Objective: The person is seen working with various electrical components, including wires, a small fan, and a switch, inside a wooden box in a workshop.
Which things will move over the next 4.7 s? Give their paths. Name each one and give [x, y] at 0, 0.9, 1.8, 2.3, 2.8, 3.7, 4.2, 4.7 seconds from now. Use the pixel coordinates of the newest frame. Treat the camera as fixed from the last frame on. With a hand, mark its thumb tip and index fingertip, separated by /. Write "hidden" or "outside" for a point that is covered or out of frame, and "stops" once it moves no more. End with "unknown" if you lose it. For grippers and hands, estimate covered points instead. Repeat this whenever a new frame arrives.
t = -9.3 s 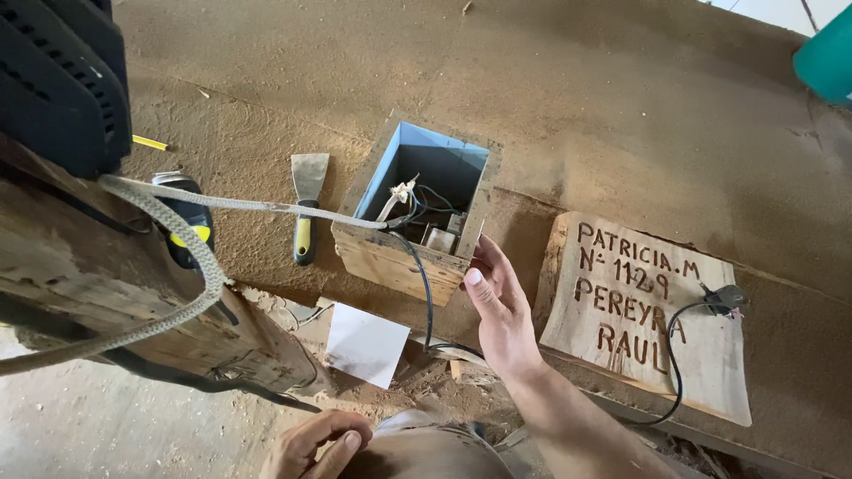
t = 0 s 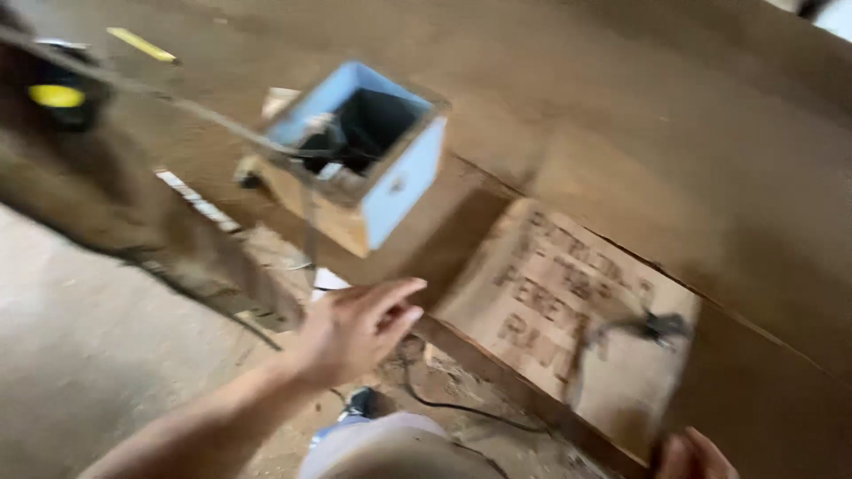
left hand: [417, 315]/[421, 285] [421, 314]/[411, 241] [442, 326]/[433, 300] [417, 415]/[436, 363] [334, 409]/[354, 379] [257, 371]/[274, 349] [266, 364]/[278, 351] [283, 376]/[306, 358]

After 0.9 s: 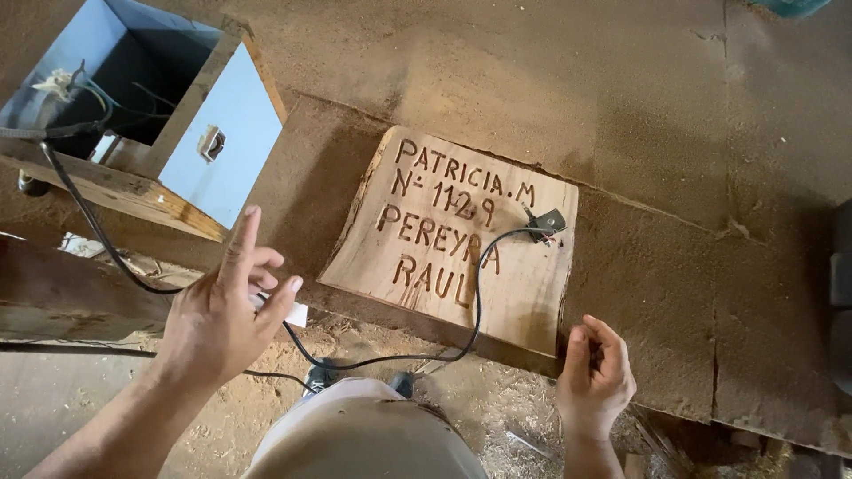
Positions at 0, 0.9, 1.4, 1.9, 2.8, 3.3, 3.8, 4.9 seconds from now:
left hand: [293, 288]/[244, 210] [321, 293]/[306, 268] [300, 398]/[304, 339] [203, 424]/[222, 383] [114, 407]/[132, 376] [131, 394]/[141, 375] [165, 398]/[189, 370] [234, 386]/[254, 362]

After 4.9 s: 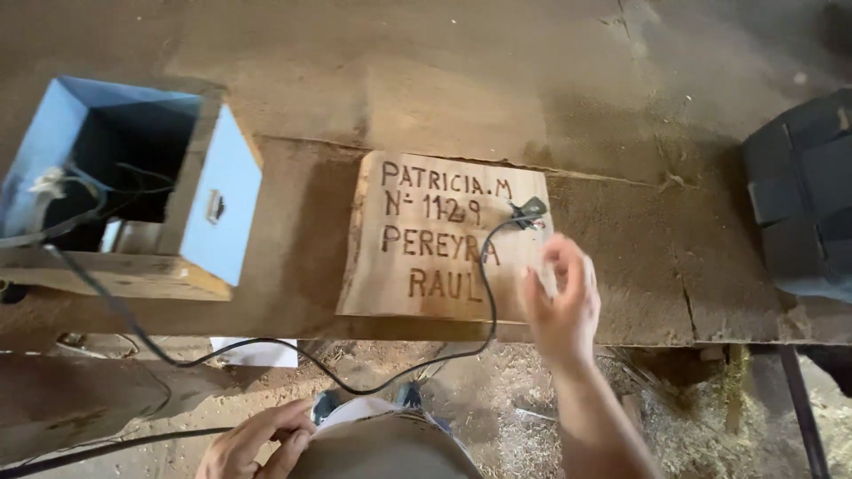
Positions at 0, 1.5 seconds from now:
small black corded electrical device with metal bolts: [528, 212] [542, 270]
left hand: [300, 429]/[313, 401] [572, 310]/[594, 267]
right hand: [532, 271]/[541, 260] [575, 285]/[582, 252]

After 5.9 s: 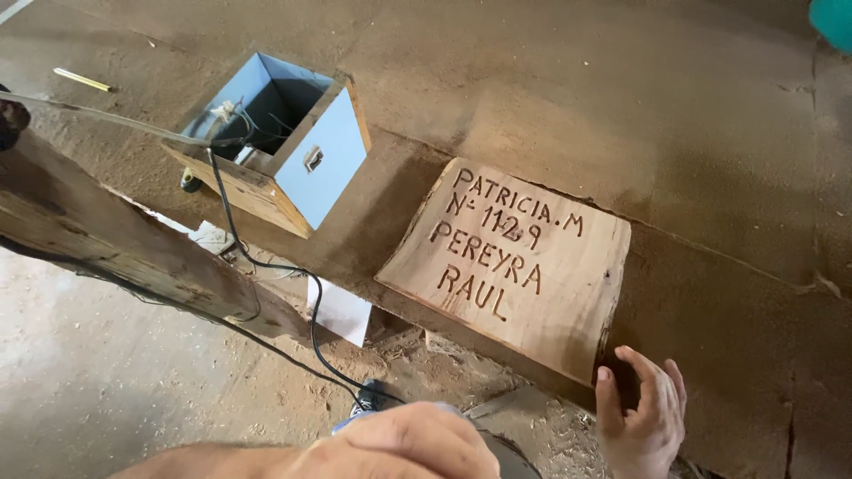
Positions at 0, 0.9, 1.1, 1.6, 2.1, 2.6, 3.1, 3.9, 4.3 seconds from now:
small black corded electrical device with metal bolts: hidden outside hidden hidden hidden [218, 451] [119, 377] [35, 342] [47, 316]
left hand: outside outside/[455, 457] outside outside outside outside/[225, 403] [140, 400]/[119, 335] [37, 360]/[54, 302] [51, 344]/[55, 281]
right hand: [606, 370]/[621, 353] [607, 371]/[621, 355] [605, 369]/[620, 353] [604, 369]/[619, 352] [607, 367]/[619, 352] [544, 360]/[552, 335] [323, 248]/[337, 209] [234, 191]/[278, 160] [229, 190]/[283, 159]

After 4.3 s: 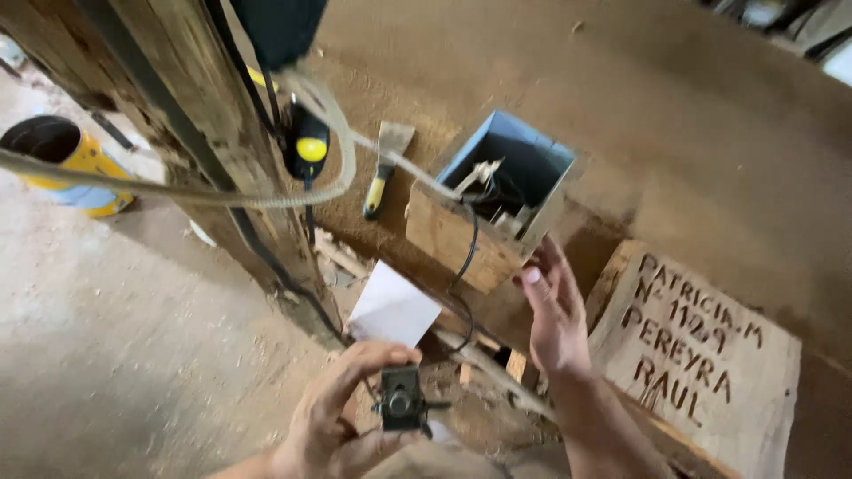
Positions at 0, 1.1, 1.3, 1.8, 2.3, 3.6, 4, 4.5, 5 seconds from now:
small black corded electrical device with metal bolts: [402, 398] [456, 345] [473, 346] [482, 328] [489, 321] [695, 333] outside [838, 318] [823, 329]
left hand: [412, 433]/[403, 356] [462, 376]/[451, 317] [484, 379]/[468, 321] [489, 362]/[476, 308] [497, 353]/[489, 306] [697, 368]/[695, 315] outside [844, 336]/[836, 305] [828, 348]/[827, 319]
right hand: [533, 271]/[548, 235] [477, 391]/[462, 382] [465, 400]/[448, 375] [472, 413]/[450, 410] [484, 428]/[454, 419] [759, 449]/[744, 438] outside [842, 318]/[832, 316] [833, 316]/[820, 315]

